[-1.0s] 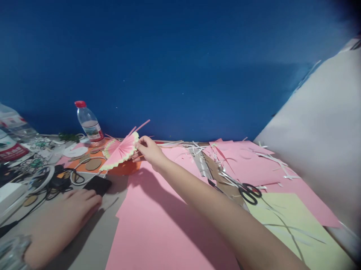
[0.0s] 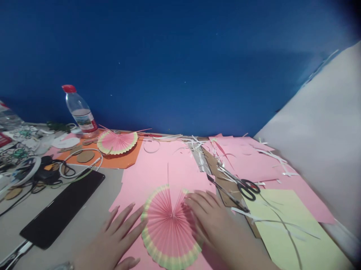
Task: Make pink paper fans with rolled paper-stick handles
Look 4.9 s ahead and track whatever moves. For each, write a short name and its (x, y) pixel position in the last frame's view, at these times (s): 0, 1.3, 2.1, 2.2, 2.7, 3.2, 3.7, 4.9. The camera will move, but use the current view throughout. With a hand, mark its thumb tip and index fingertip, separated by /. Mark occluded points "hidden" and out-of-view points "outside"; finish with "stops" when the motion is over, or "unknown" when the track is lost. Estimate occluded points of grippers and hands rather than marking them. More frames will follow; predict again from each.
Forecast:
pink pleated paper fan with yellow edge: (172, 226) (160, 226) (149, 211) (148, 208) (153, 208) (157, 203) (164, 177) (153, 178)
left hand: (138, 253)/(150, 222) (138, 246)/(149, 216) (108, 210)/(134, 198) (120, 208)/(138, 192) (133, 194)/(143, 179) (130, 187)/(134, 184) (145, 201)/(151, 191) (140, 217)/(138, 210)
right hand: (191, 215)/(183, 203) (176, 246)/(182, 235) (181, 226)/(179, 230) (178, 227)/(175, 230) (205, 191)/(206, 175) (199, 191)/(203, 204) (203, 182)/(205, 193) (190, 189)/(193, 199)

